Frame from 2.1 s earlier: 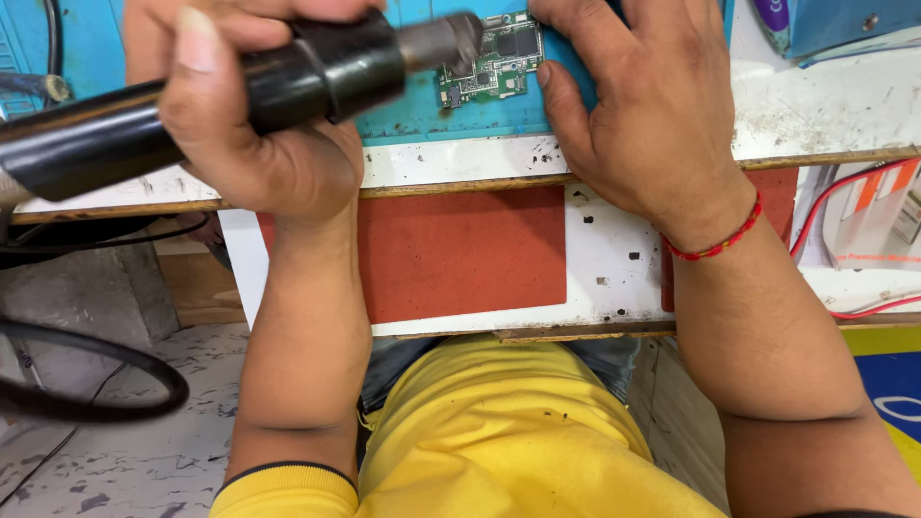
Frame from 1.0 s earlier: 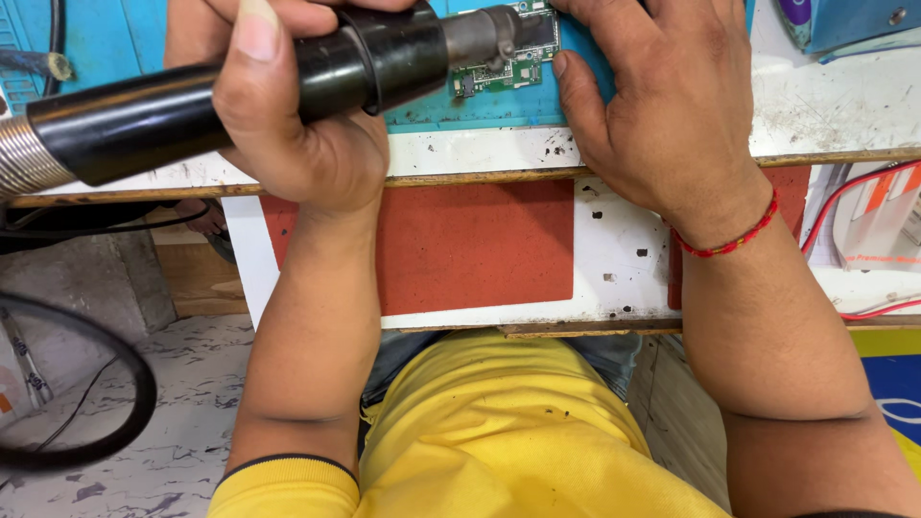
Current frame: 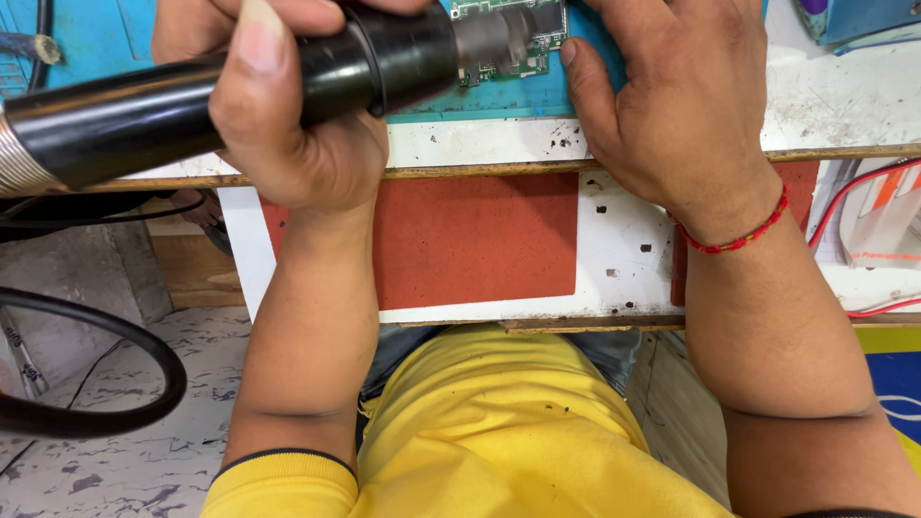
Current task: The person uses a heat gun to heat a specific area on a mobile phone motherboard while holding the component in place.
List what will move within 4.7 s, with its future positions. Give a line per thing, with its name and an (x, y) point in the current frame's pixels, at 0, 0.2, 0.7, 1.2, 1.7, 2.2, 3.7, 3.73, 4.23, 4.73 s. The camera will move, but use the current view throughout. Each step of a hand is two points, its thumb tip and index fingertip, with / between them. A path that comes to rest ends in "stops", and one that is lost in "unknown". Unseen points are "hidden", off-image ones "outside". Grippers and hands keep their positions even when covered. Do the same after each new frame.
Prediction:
black heat gun with metal nozzle: (230, 96) (220, 89) (237, 96) (238, 105) (231, 93) (222, 89) (211, 73) (222, 78) (228, 86) (231, 80)
left hand: (261, 38)/(331, 30) (247, 20)/(284, 1) (235, 21)/outside (260, 32)/outside (242, 26)/outside (232, 4)/(303, 8) (310, 41)/(289, 22) (311, 34)/(285, 20) (311, 67)/(303, 48) (318, 55)/(293, 44)

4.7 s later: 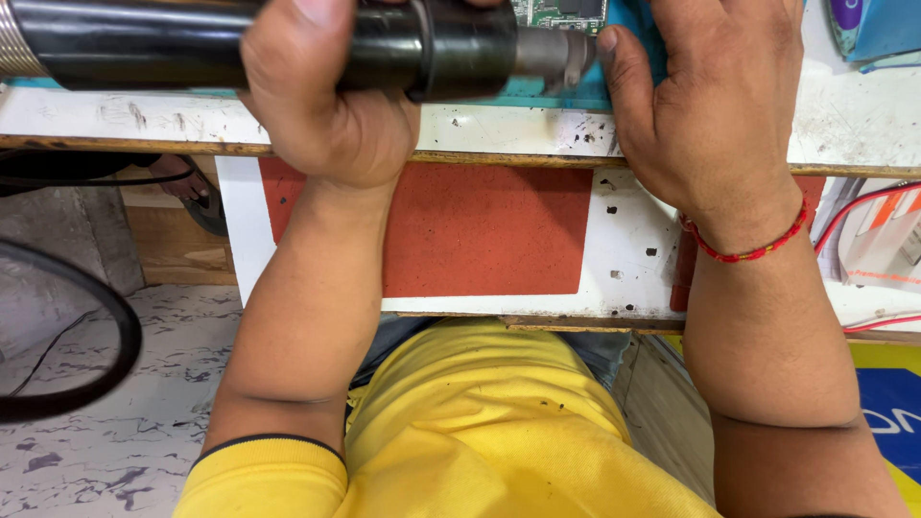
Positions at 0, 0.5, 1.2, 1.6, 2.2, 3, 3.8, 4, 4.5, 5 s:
black heat gun with metal nozzle: (266, 43) (256, 36) (257, 39) (258, 41) (261, 43) (282, 51) (250, 33) (267, 46) (281, 48) (275, 50)
left hand: (357, 28)/(339, 11) (343, 6)/outside outside unknown
right hand: (642, 64)/(641, 23) (642, 66)/(641, 23) (642, 65)/(643, 25) (644, 66)/(646, 25) (639, 63)/(640, 11) (640, 58)/outside (648, 62)/(649, 11) (646, 64)/(646, 18) stops

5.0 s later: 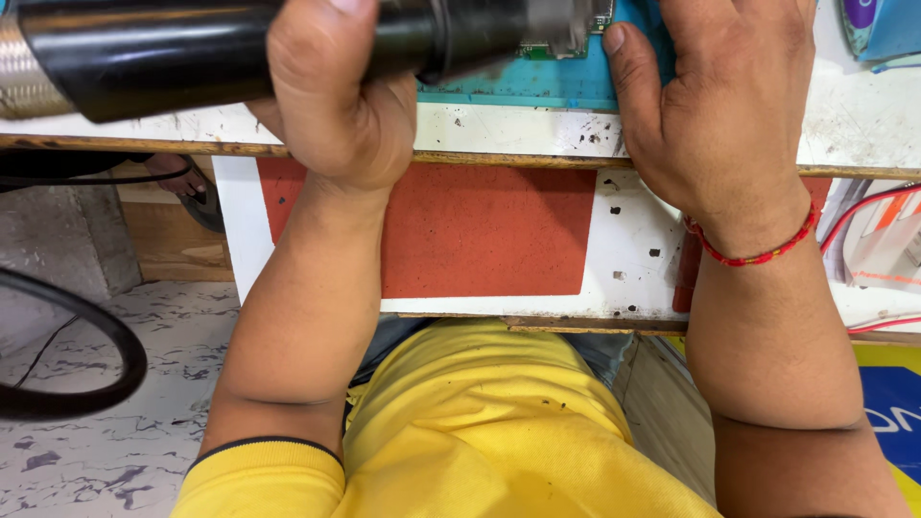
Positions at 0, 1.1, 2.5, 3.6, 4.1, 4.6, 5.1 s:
black heat gun with metal nozzle: (273, 49) (270, 40) (267, 49) (281, 53) (262, 27) (261, 35) (269, 40)
left hand: (363, 24)/(355, 7) outside outside outside (345, 4)/(361, 6) (339, 1)/outside (363, 14)/(360, 3)
right hand: (652, 66)/(652, 24) (651, 69)/(654, 25) (638, 69)/outside (642, 62)/outside (633, 71)/outside stops

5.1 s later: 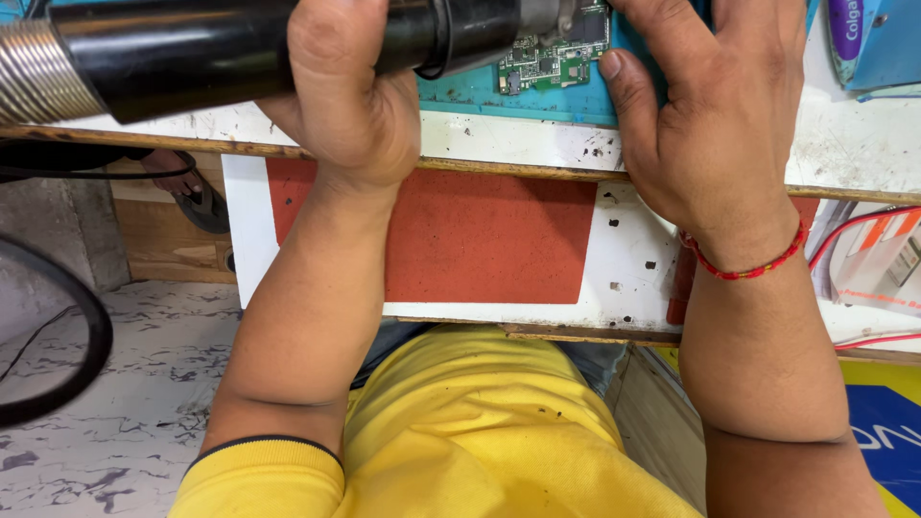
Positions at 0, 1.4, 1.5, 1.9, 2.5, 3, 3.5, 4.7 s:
black heat gun with metal nozzle: (291, 45) (263, 41) (280, 50) (275, 41) (282, 47) (281, 43) (281, 44) (291, 43)
left hand: (381, 24)/(380, 14) outside (367, 19)/outside (372, 21)/(370, 14) (369, 18)/(368, 3) (367, 19)/(361, 8) (363, 15)/(370, 8) (386, 23)/(382, 9)
right hand: (637, 89)/(631, 23) (640, 86)/(642, 28) (641, 84)/(646, 28) (645, 80)/(653, 27) (641, 86)/(640, 29) (641, 84)/(640, 28) (645, 84)/(643, 27) (649, 85)/(653, 33)

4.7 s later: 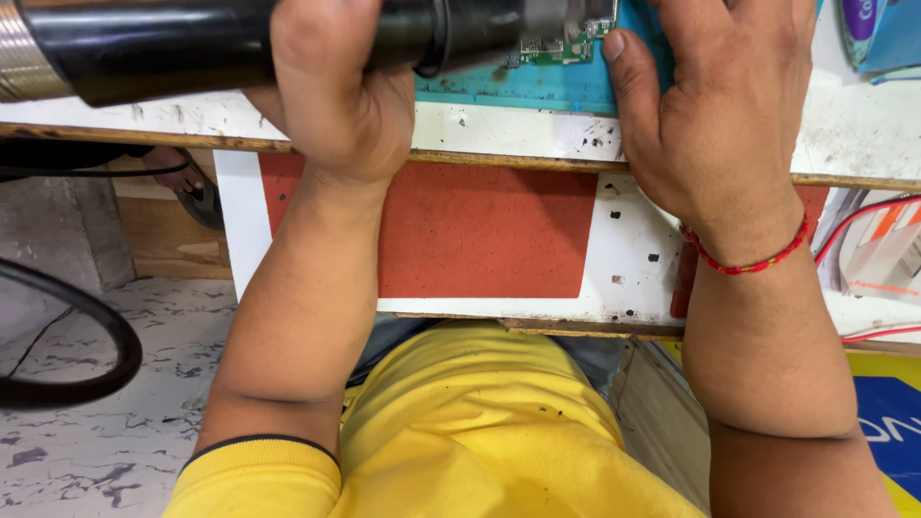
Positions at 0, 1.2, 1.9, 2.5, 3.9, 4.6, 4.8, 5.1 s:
black heat gun with metal nozzle: (276, 39) (287, 56) (258, 39) (278, 49) (269, 36) (284, 47) (286, 42) (277, 44)
left hand: (374, 15)/(368, 1) (363, 13)/(353, 8) (366, 0)/outside (383, 19)/(382, 5) (355, 7)/outside (375, 13)/outside (377, 15)/(362, 6) (378, 11)/outside
right hand: (648, 74)/(651, 19) (638, 75)/(639, 19) (646, 69)/(646, 16) (643, 66)/(637, 8) (642, 65)/(638, 5) (644, 63)/(640, 4) (645, 66)/(641, 8) (646, 66)/(646, 9)

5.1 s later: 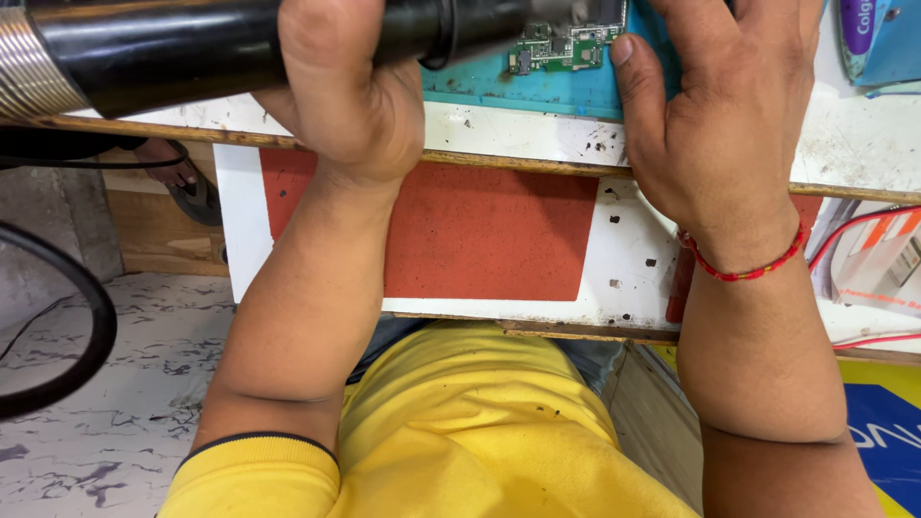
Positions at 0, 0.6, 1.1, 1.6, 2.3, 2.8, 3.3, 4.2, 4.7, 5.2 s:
black heat gun with metal nozzle: (283, 40) (242, 38) (237, 32) (257, 37) (279, 33) (282, 40) (267, 40) (345, 43) (286, 36) (266, 28)
left hand: (386, 11)/outside outside outside (385, 26)/(389, 2) (378, 20)/(358, 5) (379, 10)/outside (366, 14)/outside (407, 16)/(394, 2) (384, 7)/outside (357, 4)/outside

